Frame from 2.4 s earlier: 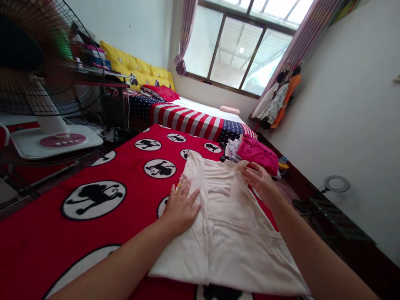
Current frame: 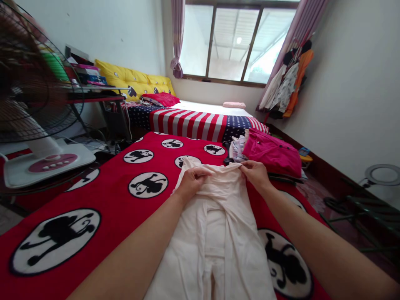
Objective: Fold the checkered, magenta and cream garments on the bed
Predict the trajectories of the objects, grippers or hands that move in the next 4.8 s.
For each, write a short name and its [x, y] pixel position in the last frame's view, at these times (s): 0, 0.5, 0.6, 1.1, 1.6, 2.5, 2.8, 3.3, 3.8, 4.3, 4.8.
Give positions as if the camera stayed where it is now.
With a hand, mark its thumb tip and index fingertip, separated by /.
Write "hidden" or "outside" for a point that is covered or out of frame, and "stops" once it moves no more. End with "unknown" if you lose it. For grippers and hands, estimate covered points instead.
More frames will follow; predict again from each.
cream T-shirt with yellow and pink lettering: [212, 229] [214, 229] [213, 231] [211, 228] [211, 229] [211, 248] [212, 252] [212, 248] [212, 251] [208, 240] [214, 251]
left hand: [209, 176]/[213, 175] [200, 174]/[202, 169] [200, 175]/[201, 169] [199, 179]/[198, 162] [204, 180]/[207, 176] [210, 201]/[210, 195] [234, 260]/[231, 261] [230, 259]/[230, 261] [225, 263]/[229, 264] [239, 292]/[242, 251] [228, 273]/[233, 238]
right hand: [238, 166]/[239, 167] [229, 166]/[229, 162] [224, 170]/[222, 167] [207, 164]/[206, 161] [205, 164]/[203, 162] [248, 218]/[242, 211] outside outside outside [248, 215]/[253, 221] [258, 233]/[253, 224]

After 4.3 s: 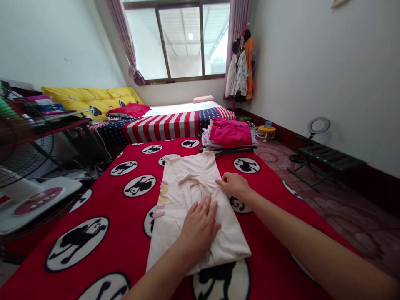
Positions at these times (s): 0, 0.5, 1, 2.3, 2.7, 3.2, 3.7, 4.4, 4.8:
cream T-shirt with yellow and pink lettering: [195, 204] [198, 207] [196, 207] [195, 205] [196, 207] [196, 207] [196, 245] [196, 198] [198, 196]
left hand: [218, 223]/[217, 201] [205, 211]/[207, 193] [158, 292]/[178, 264] [182, 228]/[184, 229] [176, 250]/[191, 242] [154, 253]/[167, 253] outside [169, 179]/[168, 174] [179, 178]/[183, 169]
right hand: [219, 179]/[224, 182] [226, 187]/[223, 184] [240, 229]/[221, 229] [212, 262]/[199, 236] [234, 237]/[218, 235] [239, 227]/[225, 230] [259, 287]/[242, 283] [214, 173]/[214, 170] [204, 170]/[200, 160]

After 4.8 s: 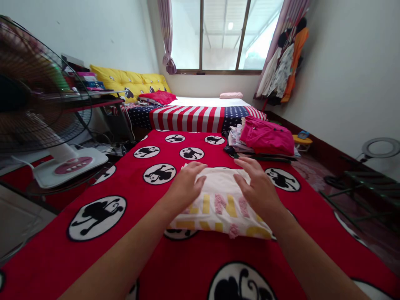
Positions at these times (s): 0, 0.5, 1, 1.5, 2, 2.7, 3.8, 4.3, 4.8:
cream T-shirt with yellow and pink lettering: [222, 203] [222, 203] [216, 200] [215, 183] [215, 186] [214, 185] [216, 185] [216, 185] [215, 188]
left hand: [204, 178]/[210, 169] [205, 186]/[196, 172] [196, 176]/[188, 166] [180, 191]/[188, 183] [202, 193]/[206, 183] [192, 190]/[198, 191] [200, 193]/[211, 190] [198, 192]/[202, 193] [214, 172]/[207, 160]
right hand: [235, 176]/[231, 163] [231, 182]/[241, 172] [238, 181]/[239, 182] [254, 190]/[248, 185] [233, 189]/[229, 183] [242, 193]/[235, 193] [236, 190]/[227, 192] [238, 192]/[228, 193] [218, 169]/[221, 159]

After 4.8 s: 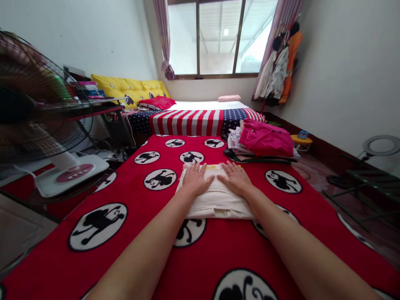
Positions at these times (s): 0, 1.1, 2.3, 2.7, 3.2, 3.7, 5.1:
cream T-shirt with yellow and pink lettering: [216, 192] [216, 192] [182, 268] [188, 260] [234, 260] [229, 256] [221, 270]
left hand: [215, 174]/[207, 163] [192, 191]/[185, 178] [159, 193]/[160, 185] [157, 193]/[160, 184] [188, 204]/[187, 184] [192, 202]/[188, 206] [187, 205]/[192, 203]
right hand: [219, 172]/[221, 161] [240, 184]/[255, 175] outside [216, 235]/[223, 237] [261, 242]/[268, 235] [204, 284]/[193, 272] [208, 241]/[200, 243]

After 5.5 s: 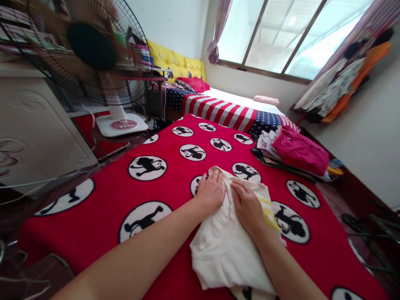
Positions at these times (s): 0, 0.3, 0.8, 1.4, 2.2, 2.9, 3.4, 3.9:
cream T-shirt with yellow and pink lettering: [235, 231] [234, 231] [234, 231] [234, 231] [240, 233] stops
left hand: [225, 188]/[222, 173] [225, 187]/[217, 171] [223, 187]/[217, 170] [236, 189]/[235, 173] [232, 191]/[233, 172] [230, 190]/[229, 175] unknown
right hand: [236, 189]/[229, 184] [234, 193]/[230, 183] [228, 197]/[226, 183] [231, 195]/[231, 181] [267, 186]/[265, 191] [250, 194]/[256, 183] outside/[197, 240] [270, 235]/[269, 228]

